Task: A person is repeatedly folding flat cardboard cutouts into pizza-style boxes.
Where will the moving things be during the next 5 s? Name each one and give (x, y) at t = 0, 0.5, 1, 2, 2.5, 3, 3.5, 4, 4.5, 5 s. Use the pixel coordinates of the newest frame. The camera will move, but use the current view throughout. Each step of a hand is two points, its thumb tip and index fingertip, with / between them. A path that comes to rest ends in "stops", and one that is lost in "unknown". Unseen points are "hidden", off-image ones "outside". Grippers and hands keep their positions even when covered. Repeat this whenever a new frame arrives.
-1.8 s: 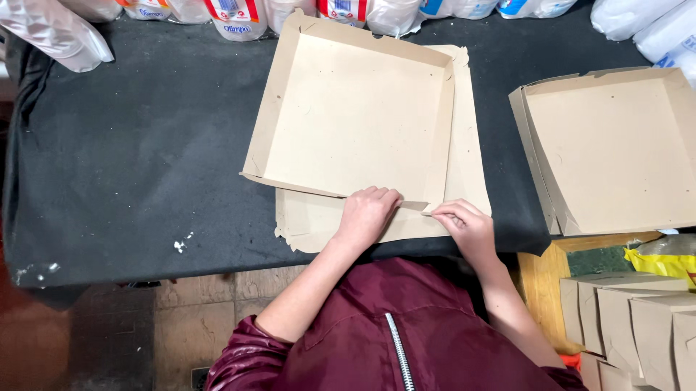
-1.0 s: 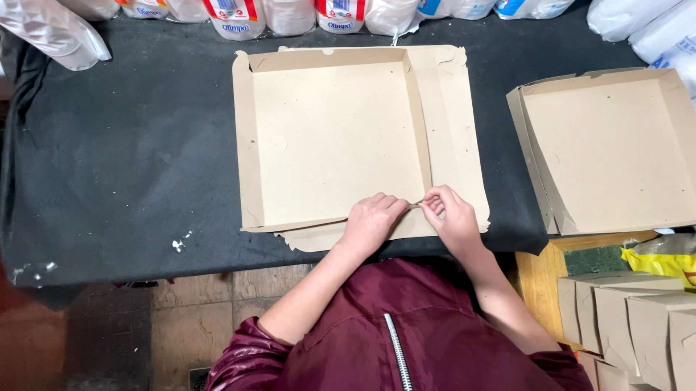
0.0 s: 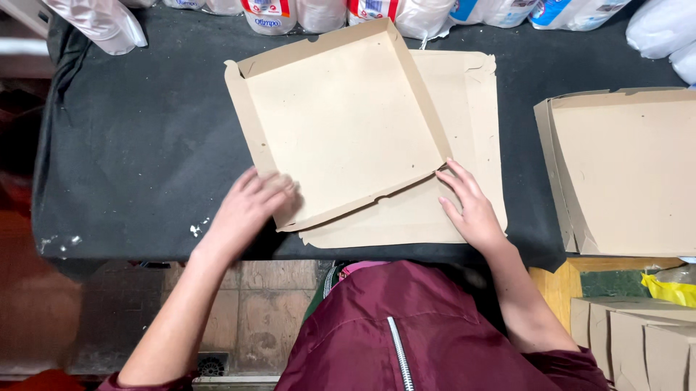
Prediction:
brown cardboard pizza box: (339, 128) (339, 140) (369, 118) (385, 122) (372, 139) (371, 117) (374, 120) (372, 119) (372, 120) (387, 129)
left hand: (286, 212)/(289, 210) (309, 210)/(304, 212) (410, 201)/(401, 203) (362, 202)/(382, 184) (312, 203)/(314, 204) (416, 205)/(406, 205) (428, 204)/(425, 208) (426, 203)/(424, 206) (424, 205)/(422, 208) (305, 187)/(311, 186)
right hand: (443, 197)/(438, 172) (437, 196)/(438, 159) (450, 228)/(446, 207) (462, 206)/(464, 195) (478, 186)/(473, 173) (449, 225)/(448, 209) (453, 211)/(451, 207) (446, 208)/(449, 213) (440, 209)/(441, 206) (471, 203)/(468, 199)

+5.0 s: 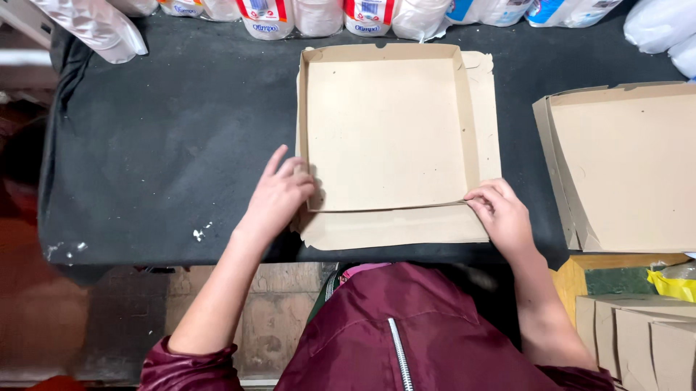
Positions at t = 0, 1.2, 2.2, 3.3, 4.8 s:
brown cardboard pizza box: (385, 130) (493, 136) (652, 171) (655, 166) (655, 166)
brown cardboard pizza box: (483, 136) (483, 136) (398, 143) (395, 131) (395, 134)
left hand: (303, 189)/(309, 188) (368, 212)/(367, 197) (356, 236)/(356, 232) (406, 211)/(401, 210) (450, 207)/(442, 210)
right hand: (470, 202)/(466, 199) (567, 224)/(593, 189) (687, 258)/outside (452, 218)/(453, 214) (489, 219)/(489, 213)

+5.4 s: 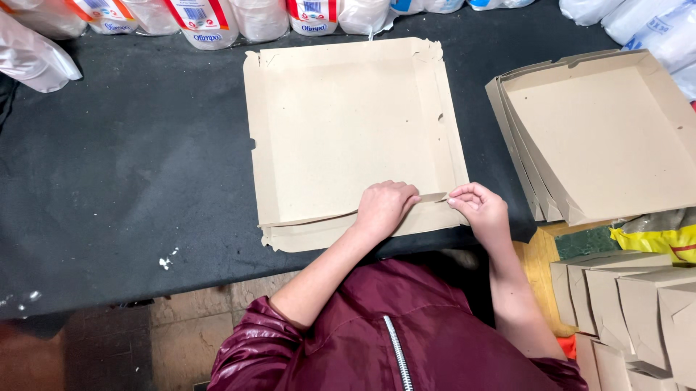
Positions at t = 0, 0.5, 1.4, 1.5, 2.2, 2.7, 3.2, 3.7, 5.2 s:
brown cardboard pizza box: (355, 130) (355, 131) (353, 136) (352, 139) (333, 140) (335, 141) (332, 123) (333, 125) (328, 164)
left hand: (418, 197)/(413, 201) (418, 197)/(413, 201) (340, 224)/(341, 222) (305, 235)/(303, 233) (363, 252)/(389, 227) (362, 230)/(375, 218) (385, 203)/(376, 204) (398, 204)/(395, 204) (234, 216)/(252, 194)
right hand: (448, 202)/(451, 194) (452, 195)/(455, 193) (454, 202)/(455, 199) (449, 203)/(450, 200) (406, 199)/(425, 158) (429, 174)/(432, 142) (450, 217)/(429, 194) (425, 208)/(427, 203) (445, 203)/(445, 198)

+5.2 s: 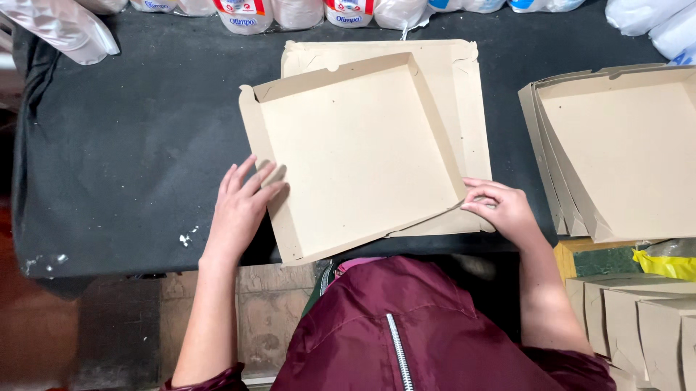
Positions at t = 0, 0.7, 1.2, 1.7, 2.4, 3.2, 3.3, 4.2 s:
brown cardboard pizza box: (353, 157) (365, 128) (373, 119) (370, 120) (378, 132) (336, 127) stops
left hand: (257, 200)/(277, 181) (388, 210)/(374, 209) (399, 195)/(390, 198) (397, 196)/(391, 198) (287, 184)/(297, 176) (404, 201)/(397, 203) stops
right hand: (468, 207)/(468, 202) (470, 200)/(457, 193) (457, 201)/(463, 199) (451, 201)/(456, 198) (471, 197)/(472, 194) (426, 214)/(435, 199) (425, 211)/(434, 198) (413, 204)/(419, 203)

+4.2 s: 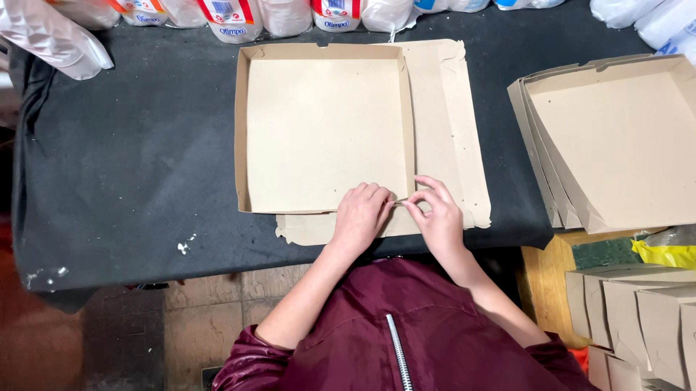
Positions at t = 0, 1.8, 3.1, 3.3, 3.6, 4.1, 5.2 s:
brown cardboard pizza box: (325, 130) (654, 150) (641, 144) (634, 136) stops
brown cardboard pizza box: (448, 136) (448, 136) (448, 136) (368, 134) (372, 128) (367, 122) (367, 122)
left hand: (393, 203)/(387, 205) (353, 231)/(350, 227) (349, 228)/(348, 225) (349, 227)/(347, 225) (354, 214)/(345, 217) (387, 206)/(380, 205) (408, 200)/(399, 202)
right hand: (406, 204)/(411, 203) outside (673, 231)/(692, 235) (675, 212)/outside (474, 206)/(481, 179) (444, 206)/(447, 202) (458, 204)/(461, 200)

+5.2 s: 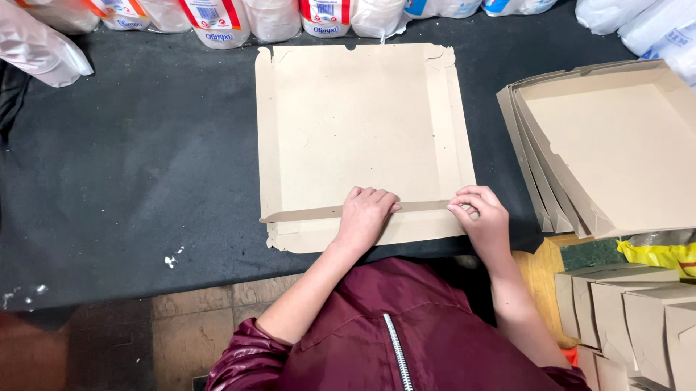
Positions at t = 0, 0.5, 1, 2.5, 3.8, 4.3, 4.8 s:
brown cardboard pizza box: (359, 130) (356, 130) (365, 142) (341, 128) (339, 132) (349, 129) (345, 129)
left hand: (400, 205)/(392, 207) (401, 206)/(392, 208) (274, 200)/(288, 186) (397, 205)/(392, 209) (371, 217)/(362, 218) (395, 208)/(393, 208) (394, 207)/(393, 208)
right hand: (450, 208)/(452, 204) (436, 204)/(441, 197) (459, 203)/(455, 204) (428, 206)/(431, 202) (432, 218)/(424, 201) (439, 206)/(442, 204) (427, 205)/(432, 203)

